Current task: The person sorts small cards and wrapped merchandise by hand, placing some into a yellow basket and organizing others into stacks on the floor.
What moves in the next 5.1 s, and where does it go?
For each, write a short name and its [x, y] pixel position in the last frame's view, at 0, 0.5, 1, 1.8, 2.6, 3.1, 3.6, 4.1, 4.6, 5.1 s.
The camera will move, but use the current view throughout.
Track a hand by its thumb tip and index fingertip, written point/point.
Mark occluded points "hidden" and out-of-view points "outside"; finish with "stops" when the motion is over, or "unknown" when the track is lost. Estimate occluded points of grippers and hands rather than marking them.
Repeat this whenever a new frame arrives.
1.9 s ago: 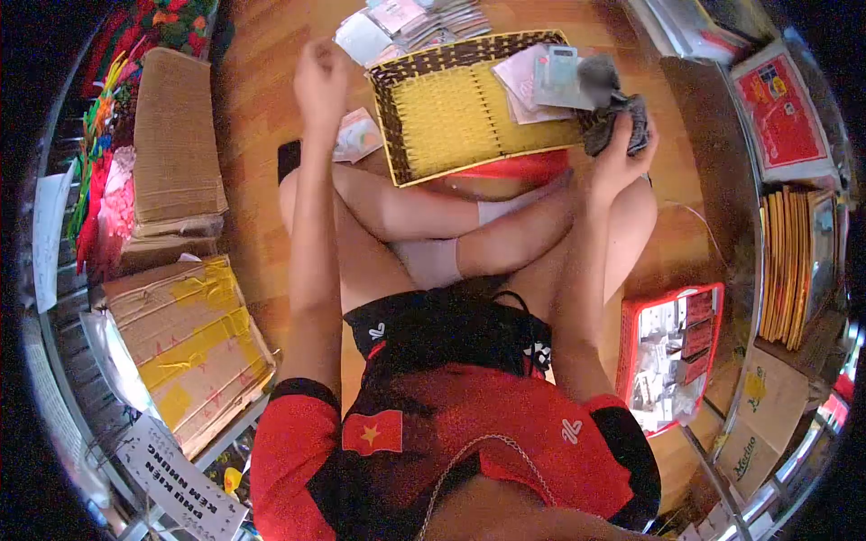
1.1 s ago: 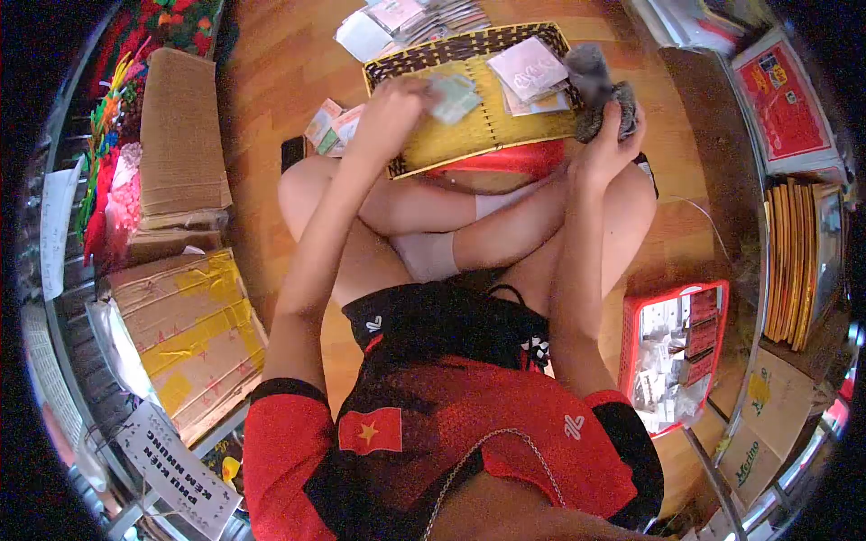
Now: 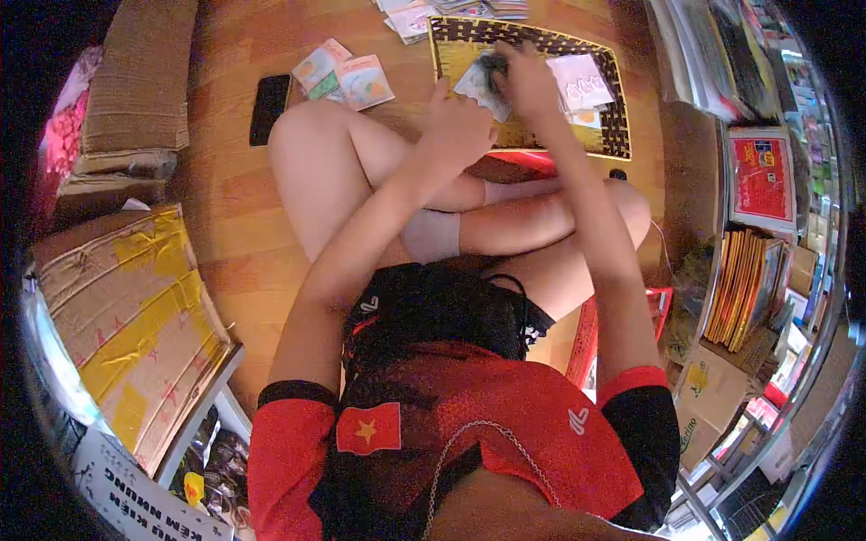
dark gray cloth: [495, 72] [488, 78] [477, 77] [508, 65] [496, 60] [483, 97] [490, 99] [508, 71] [508, 70] [491, 76]
teal and white packet: [480, 85] [473, 84] [465, 87] [483, 85] [482, 88] [485, 68] [481, 75] [483, 85] [483, 84] [475, 88]
right hand: [501, 78]/[499, 51] [497, 73]/[482, 55] [484, 76]/[468, 57] [509, 75]/[499, 56] [496, 71]/[487, 45] [491, 100]/[475, 74] [498, 108]/[486, 83] [505, 82]/[505, 56] [506, 81]/[510, 54] [493, 80]/[491, 56]

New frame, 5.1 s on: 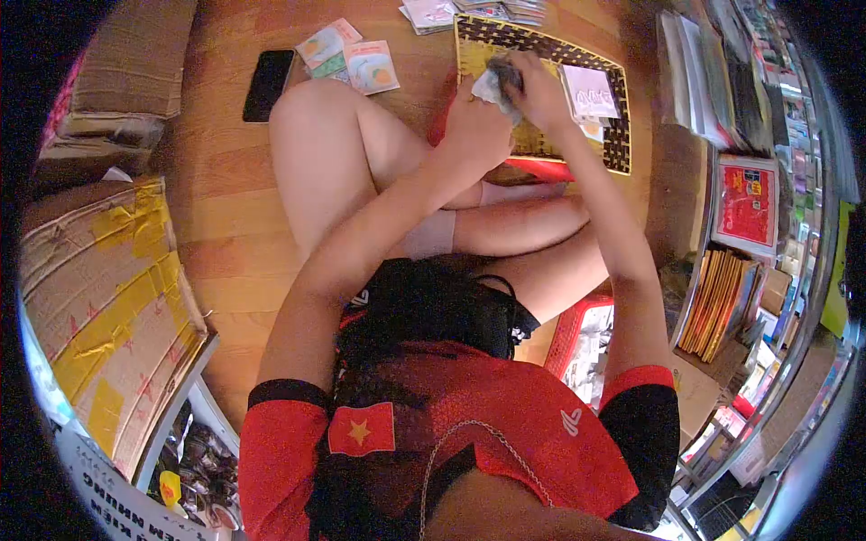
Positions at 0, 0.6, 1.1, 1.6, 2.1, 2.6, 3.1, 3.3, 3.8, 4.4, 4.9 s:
dark gray cloth: [506, 78] [515, 105] [527, 109] [536, 102] [530, 81] [586, 128] [625, 147] [601, 126] [573, 104] [584, 92] [610, 76]
teal and white packet: [492, 89] [502, 77] [500, 79] [505, 85] [518, 89] [547, 108] [558, 87] [595, 97] [609, 89] [597, 102] [598, 129]
left hand: [503, 138]/[485, 131] [504, 141]/[486, 134] [504, 141]/[486, 132] [506, 140]/[486, 131] [506, 134]/[485, 126] [504, 115]/[513, 94] [533, 94]/[521, 80] [556, 74]/[569, 82] [552, 71]/[560, 78] [558, 79]/[560, 68] [560, 95]/[559, 96]
right hand: [508, 83]/[510, 59] [514, 114]/[504, 87] [524, 117]/[516, 89] [537, 109]/[526, 83] [530, 93]/[527, 67] [585, 132]/[587, 110] [621, 142]/[631, 133] [593, 123]/[606, 105] [570, 101]/[583, 78] [581, 84]/[597, 62] [600, 78]/[616, 57]

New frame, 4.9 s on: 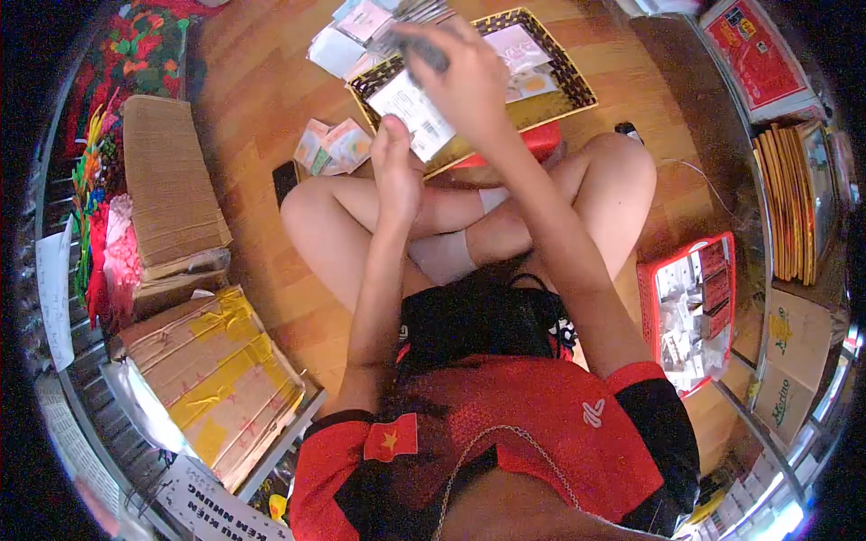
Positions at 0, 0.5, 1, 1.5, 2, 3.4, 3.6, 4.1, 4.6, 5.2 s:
dark gray cloth: [421, 51] [421, 71] [414, 78] [402, 68] [341, 120] [521, 109] [580, 127] [579, 133] [575, 129] [421, 95]
teal and white packet: [410, 115] [400, 111] [409, 118] [405, 116] [365, 133] [330, 142] stops
pale pink packet: [517, 49] [517, 49] [517, 49] [517, 49] [517, 49] [517, 49] [517, 49] [507, 66] [437, 106] [434, 116]
left hand: [379, 113]/[410, 101] [373, 111]/[404, 90] [378, 114]/[412, 98] [376, 116]/[412, 101] [314, 132]/[363, 117] [316, 129]/[308, 119] [368, 65]/[368, 44] [493, 94]/[497, 73] [440, 133]/[434, 125] [452, 152]/[439, 154]
right hand: [417, 60]/[406, 35] [408, 76]/[406, 51] [411, 84]/[396, 56] [394, 74]/[387, 50] [337, 124]/[323, 105] [510, 105]/[505, 84] [573, 118]/[575, 100] [570, 130]/[571, 111] [561, 123]/[565, 101] [424, 98]/[406, 79]

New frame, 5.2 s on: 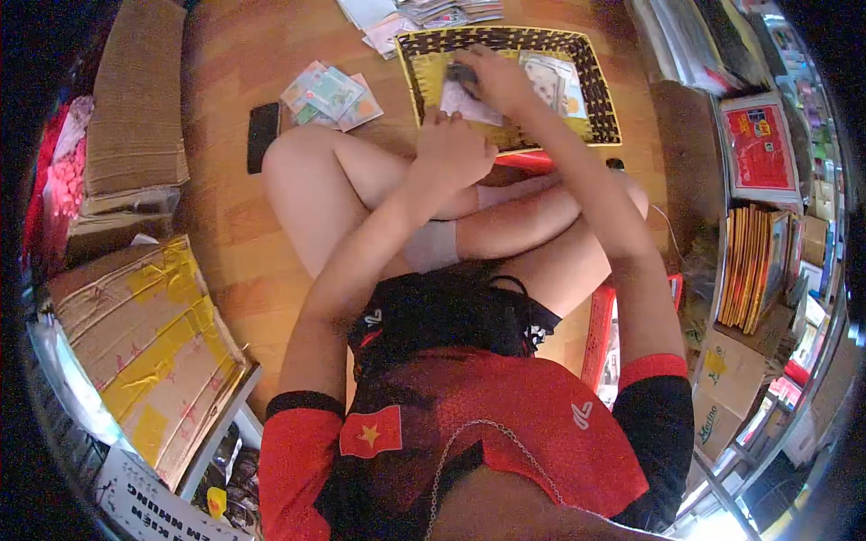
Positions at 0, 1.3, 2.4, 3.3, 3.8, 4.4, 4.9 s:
dark gray cloth: [464, 77] [476, 77] [500, 110] [498, 83] [483, 113] [479, 81] [464, 77]
right hand: [466, 81]/[457, 56] [477, 84]/[466, 62] [502, 119]/[492, 88] [500, 91]/[499, 62] [490, 122]/[481, 92] [495, 95]/[482, 70] [474, 84]/[462, 58]

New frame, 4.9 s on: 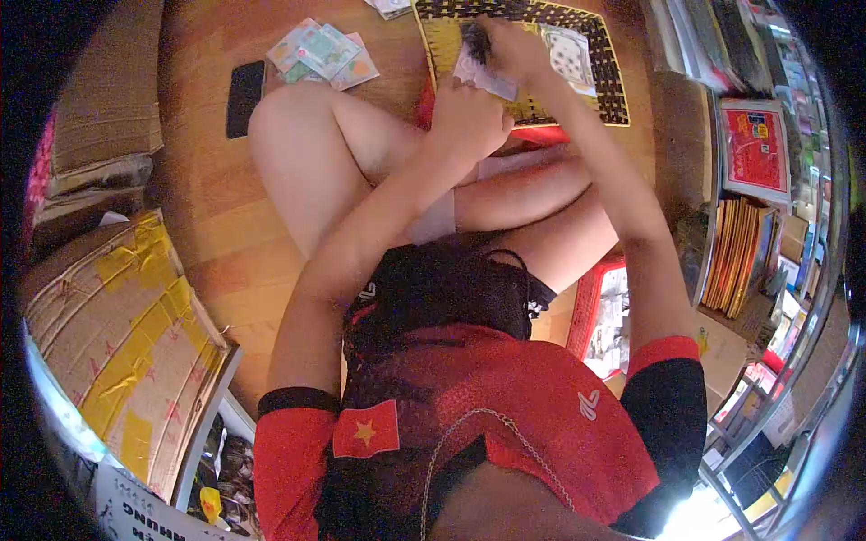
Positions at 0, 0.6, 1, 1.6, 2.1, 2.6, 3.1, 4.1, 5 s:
dark gray cloth: [478, 42] [478, 41] [500, 63] [482, 58] [484, 64] [530, 92] [589, 90] [505, 59] [510, 78]
pale pink packet: [484, 70] [488, 71] [488, 64] [500, 88] [501, 94] [511, 75] [536, 54] [508, 48] [511, 55]
left hand: [506, 116]/[479, 114] [506, 115]/[484, 114] [511, 109]/[489, 102] [495, 109]/[479, 102] [498, 107]/[473, 99] [492, 94]/[483, 77] [519, 60]/[515, 47] [502, 78]/[511, 63] [492, 93]/[518, 71]
right hand: [488, 51]/[477, 23] [491, 50]/[475, 23] [512, 70]/[493, 44] [498, 63]/[481, 44] [493, 73]/[477, 50] [541, 94]/[535, 74] [590, 92]/[598, 80] [524, 96]/[524, 89] [532, 102]/[533, 94]

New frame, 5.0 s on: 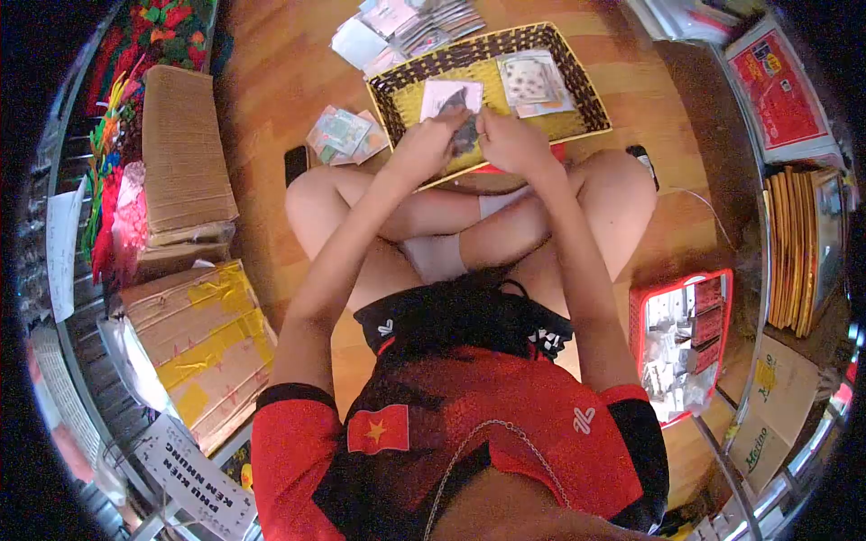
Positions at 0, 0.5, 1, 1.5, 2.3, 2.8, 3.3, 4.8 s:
dark gray cloth: [460, 122] [455, 121] [452, 114] [459, 103] [466, 120] [427, 114] [308, 205] [420, 161]
pale pink packet: [451, 101] [460, 96] [464, 96] [464, 97] [457, 92] [455, 101] [438, 107] [306, 144]
left hand: [448, 141]/[466, 112] [443, 128]/[453, 108] [440, 127]/[457, 94] [446, 120]/[461, 93] [456, 120]/[478, 99] [414, 108]/[426, 93] [295, 199]/[282, 185] [359, 165]/[382, 156]
right hand: [486, 137]/[489, 128] [482, 133]/[487, 125] [484, 134]/[488, 125] [485, 136]/[490, 126] [483, 136]/[488, 128] [482, 132]/[483, 126] [443, 132]/[435, 99] [403, 167]/[416, 110]

